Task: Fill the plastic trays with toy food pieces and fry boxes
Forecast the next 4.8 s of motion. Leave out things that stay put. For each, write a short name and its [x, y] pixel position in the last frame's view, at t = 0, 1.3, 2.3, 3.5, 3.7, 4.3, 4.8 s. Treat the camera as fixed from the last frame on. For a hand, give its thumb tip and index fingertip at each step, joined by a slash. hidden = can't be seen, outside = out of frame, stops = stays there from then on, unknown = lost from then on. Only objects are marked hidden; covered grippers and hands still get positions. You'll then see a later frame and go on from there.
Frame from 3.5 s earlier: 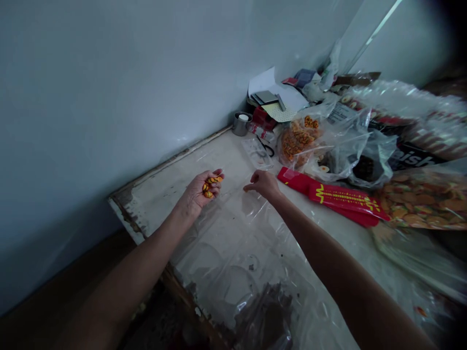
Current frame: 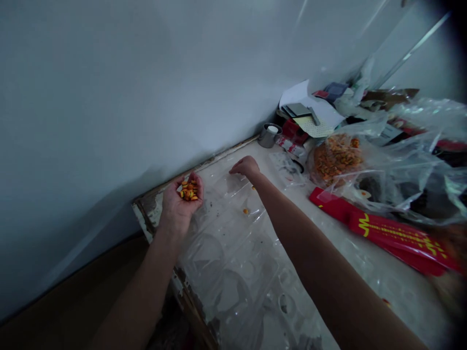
handful of toy burgers: [188, 190] [123, 224] [159, 225] [137, 233] [151, 241] [147, 251] [154, 256]
small toy burger: hidden hidden [171, 208] [175, 187] stops
small toy burger: hidden hidden hidden hidden [154, 228] [187, 211] [192, 206]
left hand: [187, 180]/[191, 176] [126, 217]/[123, 207] [159, 213]/[156, 201] [136, 223]/[143, 211] [148, 226]/[156, 213] [149, 234]/[152, 222] [153, 234]/[156, 231]
right hand: [230, 172]/[235, 170] [215, 154]/[214, 153] [157, 213]/[160, 212] [160, 192]/[171, 194] [149, 226]/[159, 226] [186, 214]/[189, 213] [192, 204]/[192, 206]

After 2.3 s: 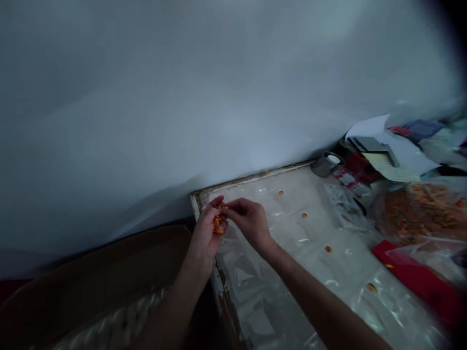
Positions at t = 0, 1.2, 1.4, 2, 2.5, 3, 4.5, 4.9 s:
handful of toy burgers: [219, 221] [200, 221] [211, 232] [209, 240] [210, 247] [230, 265] [267, 294] [267, 280]
small toy burger: [224, 208] [228, 190] stops
small toy burger: hidden hidden [216, 222] [242, 217] [240, 212] stops
small toy burger: hidden hidden hidden hidden hidden [241, 246] [261, 241] [261, 241]
small toy burger: hidden hidden hidden hidden hidden hidden [287, 274] [276, 283]
left hand: [222, 210]/[220, 199] [201, 212]/[208, 203] [213, 218]/[219, 209] [214, 226]/[217, 217] [213, 227]/[215, 225] [239, 232]/[234, 241] [285, 263]/[277, 268] [283, 264]/[271, 259]
right hand: [223, 210]/[223, 209] [222, 192]/[229, 196] [216, 219]/[220, 222] [242, 219]/[244, 219] [242, 211]/[240, 212] [239, 247]/[238, 242] [289, 281]/[288, 274] [299, 288]/[300, 266]

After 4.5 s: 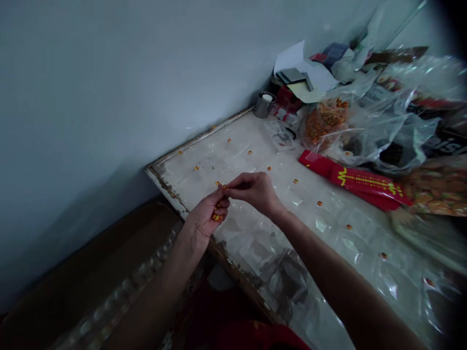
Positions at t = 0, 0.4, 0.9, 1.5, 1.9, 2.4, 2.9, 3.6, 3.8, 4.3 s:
handful of toy burgers: [218, 207] [216, 199] [186, 192] [190, 203] [200, 201] [199, 203] [198, 204] [240, 217] [247, 216] [269, 231]
small toy burger: [225, 188] [220, 197] [214, 208] stops
small toy burger: hidden hidden [269, 187] [238, 202] [237, 202] [235, 207] hidden hidden hidden hidden
left hand: [225, 183]/[222, 190] [222, 183]/[218, 187] [190, 173]/[189, 182] [195, 185]/[193, 191] [210, 187]/[208, 192] [209, 188]/[207, 193] [207, 189]/[204, 192] [252, 207]/[249, 205] [261, 208]/[259, 204] [291, 229]/[278, 224]
right hand: [225, 190]/[227, 189] [233, 192]/[236, 181] [260, 189]/[262, 184] [240, 201]/[236, 203] [238, 201]/[238, 201] [236, 204]/[236, 198] [223, 201]/[217, 202] [269, 224]/[267, 223] [266, 223]/[261, 224] [292, 228]/[287, 219]

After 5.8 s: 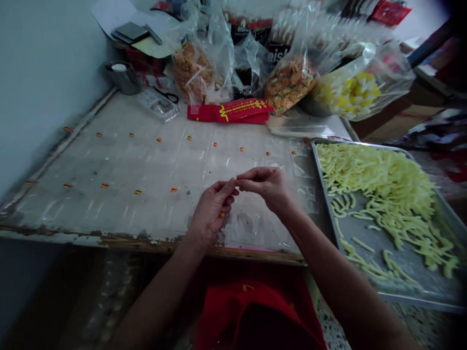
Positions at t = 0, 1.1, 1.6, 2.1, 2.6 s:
handful of toy burgers: [223, 206] [239, 198] [247, 186] [260, 191] [277, 191]
small toy burger: hidden hidden hidden [268, 196] [307, 212]
left hand: [236, 179]/[232, 185] [244, 185]/[246, 181] [243, 169]/[252, 166] [257, 175]/[265, 172] [279, 178]/[283, 177]
right hand: [235, 184]/[236, 182] [247, 209]/[240, 209] [271, 206]/[270, 206] [268, 198]/[268, 195] [311, 209]/[311, 209]

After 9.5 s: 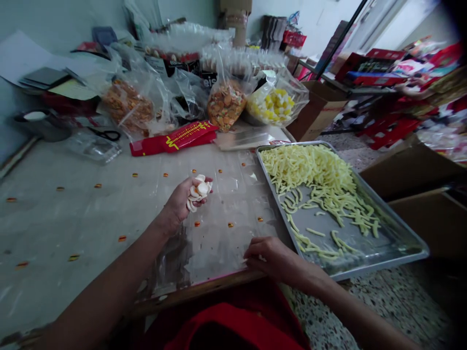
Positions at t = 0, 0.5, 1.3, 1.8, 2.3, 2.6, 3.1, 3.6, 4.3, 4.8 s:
handful of toy fried eggs: [198, 192] [205, 178] [199, 175] [197, 174] [181, 176] [170, 172] [152, 179] [132, 183] [102, 186] [93, 193]
toy fried egg: [245, 196] [244, 154] [226, 159] [242, 157] stops
toy fried egg: hidden hidden hidden hidden [205, 155] [194, 162] [216, 161] [216, 161] [216, 161] hidden
toy fried egg: hidden hidden hidden hidden hidden hidden [170, 174] [166, 166] [158, 165] [158, 165]
left hand: [202, 183]/[212, 182] [211, 172]/[217, 169] [208, 169]/[211, 165] [207, 170]/[208, 172] [191, 168]/[194, 171] [179, 166]/[179, 167] [158, 166]/[162, 171] [140, 170]/[146, 178] [111, 175]/[119, 175] [102, 182]/[115, 182]
right hand: [248, 262]/[245, 265] [243, 152]/[244, 150] [225, 159]/[224, 161] [206, 161]/[201, 159] [199, 154]/[204, 154] [189, 159]/[194, 158] [168, 173]/[173, 173] [177, 163]/[169, 169] [130, 159]/[137, 159] [144, 163]/[142, 170]

